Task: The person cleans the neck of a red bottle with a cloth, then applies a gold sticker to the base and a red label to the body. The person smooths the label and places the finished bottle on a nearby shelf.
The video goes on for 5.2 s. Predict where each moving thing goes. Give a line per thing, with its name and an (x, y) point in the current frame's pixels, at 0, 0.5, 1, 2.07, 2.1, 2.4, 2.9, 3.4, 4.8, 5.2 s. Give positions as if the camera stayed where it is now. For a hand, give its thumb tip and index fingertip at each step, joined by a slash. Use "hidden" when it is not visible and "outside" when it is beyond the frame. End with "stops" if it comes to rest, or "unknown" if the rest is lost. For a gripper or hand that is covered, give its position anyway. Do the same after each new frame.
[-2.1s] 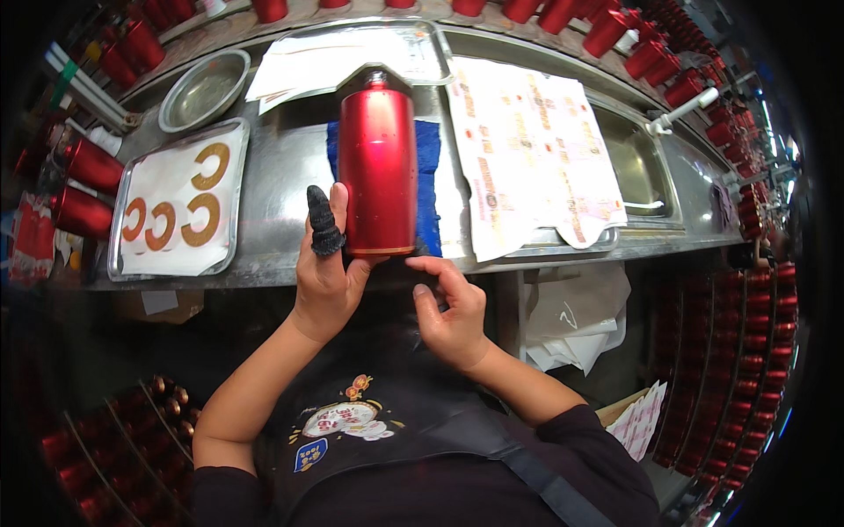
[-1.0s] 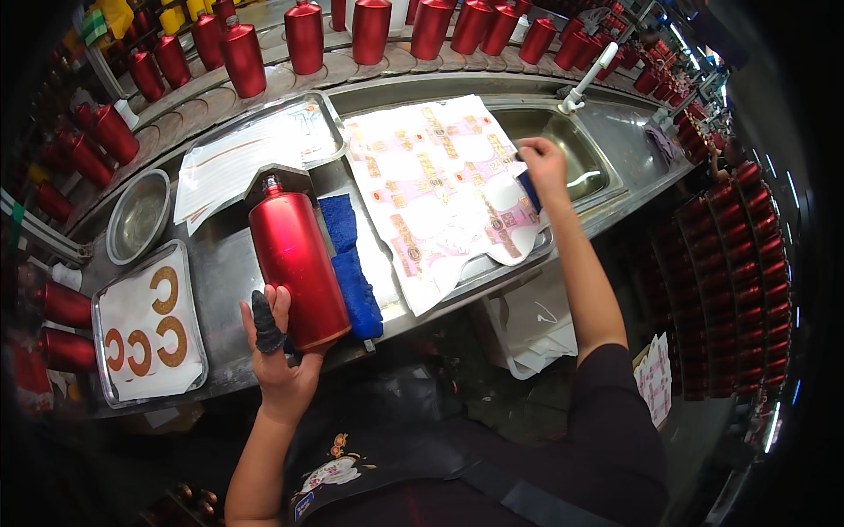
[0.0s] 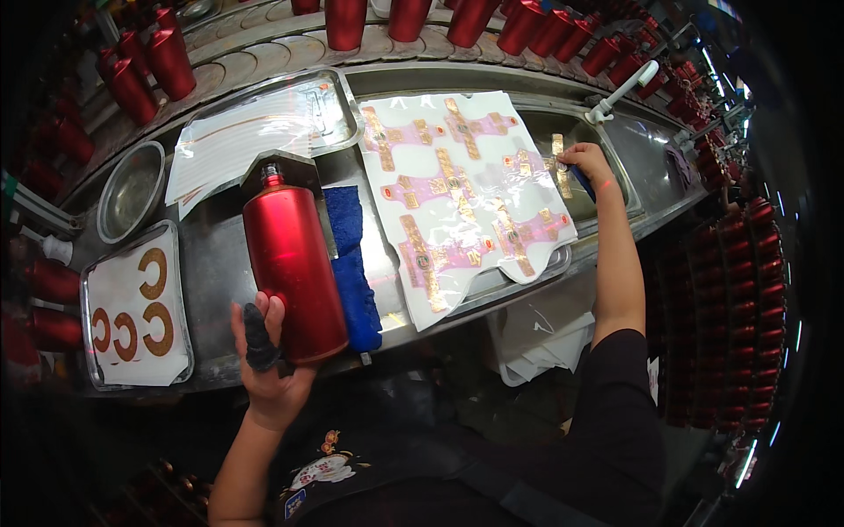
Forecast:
red and gold label: (535, 165) (577, 188) (480, 151) (288, 283) (289, 281) (293, 283) (301, 281) (305, 283) (305, 277) (303, 275)
blue scraper: (583, 182) (598, 200) (549, 192) (388, 366) (390, 364) (400, 357) (404, 361) (404, 360) hidden hidden
left hand: (313, 346)/(278, 302) (333, 349)/(275, 295) (311, 358)/(247, 281) (273, 308)/(241, 309) (274, 310)/(242, 311) (275, 316)/(244, 314) (248, 312)/(225, 286) (311, 291)/(291, 231) (311, 308)/(271, 233) (300, 331)/(235, 253)
right hand: (558, 157)/(563, 160) (581, 174)/(582, 175) (519, 130)/(512, 125) (363, 289)/(361, 267) (365, 288)/(362, 269) (377, 281)/(374, 282) (374, 295)/(378, 296) (375, 300)/(380, 299) (307, 224)/(330, 195) (336, 293)/(352, 210)

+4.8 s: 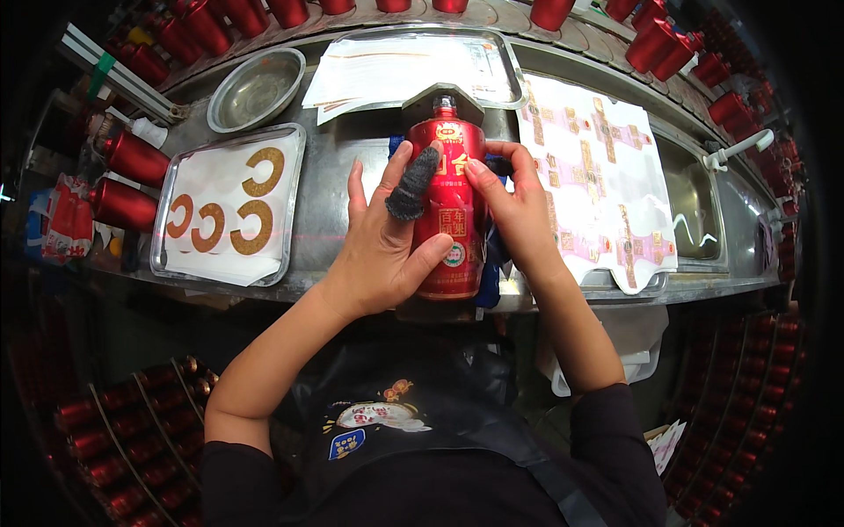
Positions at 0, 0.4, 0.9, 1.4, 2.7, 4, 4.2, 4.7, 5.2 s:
left hand: (447, 248)/(434, 161) (430, 266)/(384, 170) (433, 271)/(385, 169) (414, 242)/(377, 169) unknown
right hand: (467, 166)/(487, 147) (482, 239)/(511, 168) (461, 275)/(499, 181) (481, 249)/(499, 178) (448, 267)/(447, 183) (460, 238)/(461, 156) stops

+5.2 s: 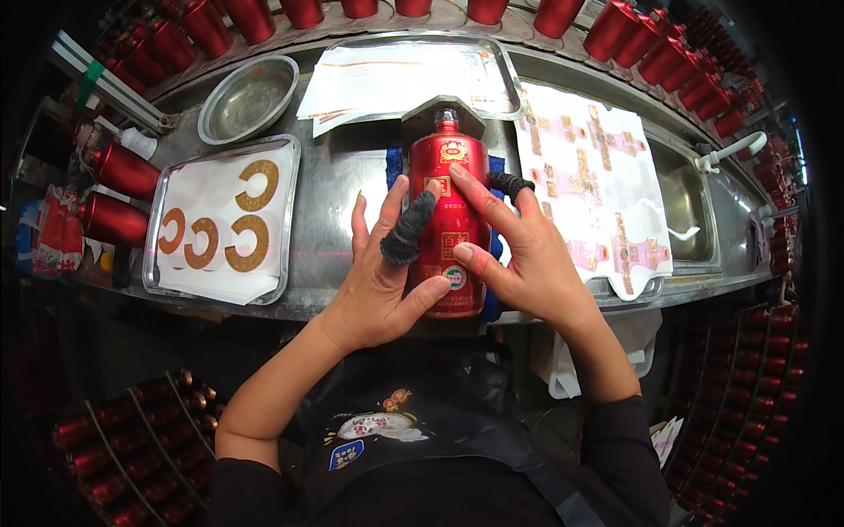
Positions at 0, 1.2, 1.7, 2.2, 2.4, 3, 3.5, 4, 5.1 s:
red and gold label: (454, 233) (454, 236) (456, 237) (453, 238) (453, 252) (451, 236) (451, 234) (436, 235) (422, 235)
blue scraper: hidden hidden (573, 218) (496, 110) (445, 213) (478, 186) (443, 314) (465, 346) (504, 284)
left hand: (448, 286)/(437, 199) (432, 283)/(408, 184) (447, 301)/(431, 201) (454, 303)/(408, 187) (458, 305)/(405, 190) (447, 282)/(385, 184) (397, 298)/(359, 200) (452, 315)/(404, 195) (448, 314)/(403, 202)
right hand: (461, 256)/(461, 175) (478, 282)/(487, 182) (576, 192)/(566, 176) (482, 121)/(486, 97) (433, 191)/(414, 162) (481, 150)/(494, 125) (457, 309)/(451, 304) (464, 349)/(483, 270) (512, 265)/(525, 256)

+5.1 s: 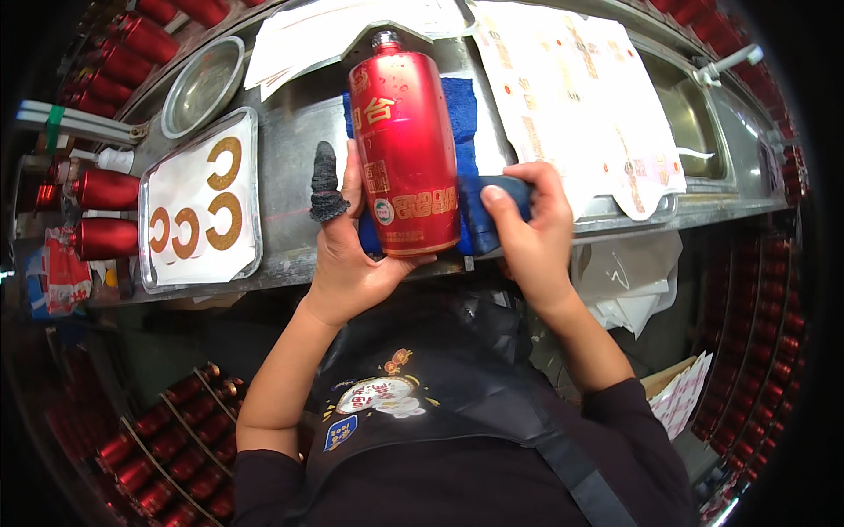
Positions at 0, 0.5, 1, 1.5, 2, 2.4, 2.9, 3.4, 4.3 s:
red bottle: (404, 149) (405, 147) (400, 150) (420, 135) (404, 142) (409, 142) (418, 140) (412, 146) (414, 152)
red and gold label: (376, 169) (391, 164) (423, 164) (439, 136) (420, 199) (423, 191) (429, 151) (430, 183) (416, 165)
blue scraper: (491, 212) (504, 184) (511, 215) (447, 225) (413, 274) (429, 220) (451, 202) (416, 130) (433, 80)
left hand: (434, 255)/(353, 140) (431, 234)/(361, 143) (455, 254)/(396, 164) (428, 240)/(402, 199) (436, 226)/(386, 174) (434, 226)/(367, 163) (435, 236)/(364, 169) (426, 238)/(357, 170) (439, 254)/(367, 165)
right hand: (496, 189)/(510, 177) (497, 171)/(514, 154) (494, 208)/(517, 181) (435, 239)/(418, 218) (421, 250)/(407, 236) (432, 256)/(394, 250) (460, 221)/(459, 213) (418, 132)/(419, 104) (429, 121)/(417, 106)

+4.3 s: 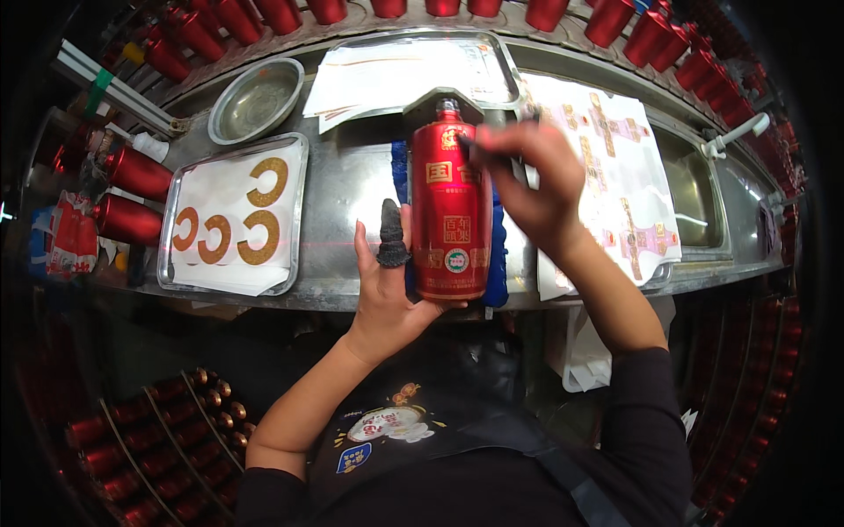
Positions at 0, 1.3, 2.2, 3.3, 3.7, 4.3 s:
red bottle: (451, 208) (448, 206) (511, 192) (273, 439) (245, 413) hidden
red and gold label: (456, 221) (422, 218) (490, 220) hidden hidden hidden
blue scraper: (488, 154) (486, 275) hidden hidden (465, 140) hidden
left hand: (459, 302)/(411, 214) (458, 317)/(429, 216) (463, 98)/(448, 91) (268, 440)/(268, 444) (232, 420)/(240, 429) (140, 156)/(95, 171)
right hand: (477, 187)/(474, 175) (495, 253)/(513, 241) (488, 295)/(511, 220) (494, 74)/(473, 29) (499, 164)/(503, 102) (577, 234)/(592, 188)

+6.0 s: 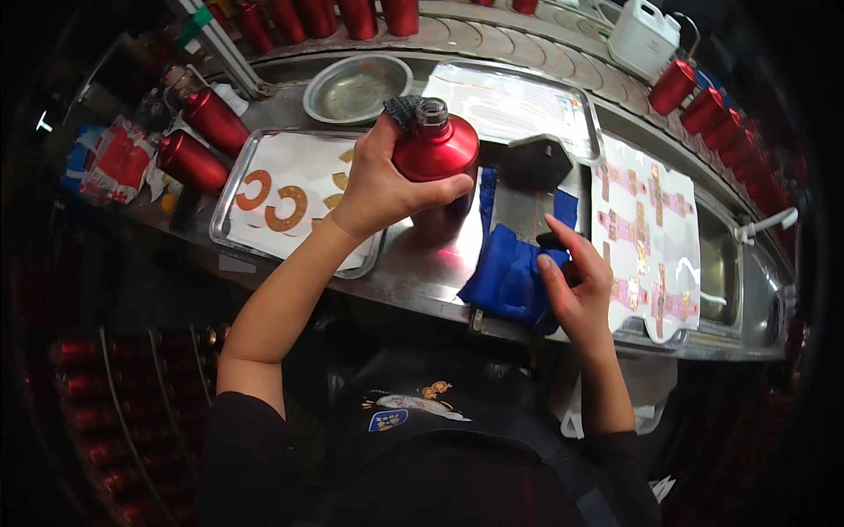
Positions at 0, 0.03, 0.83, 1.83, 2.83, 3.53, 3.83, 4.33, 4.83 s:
blue scraper: hidden hidden hidden hidden (567, 358) (567, 340) (512, 348) (407, 356) (467, 353)
red bottle: (438, 169) (442, 176) (445, 208) stops
gold C-shaped sticker: (350, 161) (350, 161) (350, 161) (350, 161) (350, 161) (289, 149) (272, 141) (320, 212) (411, 304)
left hand: (464, 185)/(432, 120) (464, 197)/(437, 128) (361, 310)/(364, 304) (398, 300)/(396, 287) (343, 180)/(315, 163) (282, 157)/(255, 151) (251, 147)/(249, 138) (310, 203)/(296, 180) (391, 301)/(359, 247)
right hand: (546, 265)/(551, 223) (551, 262)/(554, 223) (537, 366)/(542, 371) (545, 320)/(554, 313) (550, 306)/(549, 302) (557, 288)/(555, 288) (518, 311)/(517, 306) (367, 298)/(357, 275) (445, 292)/(440, 272)

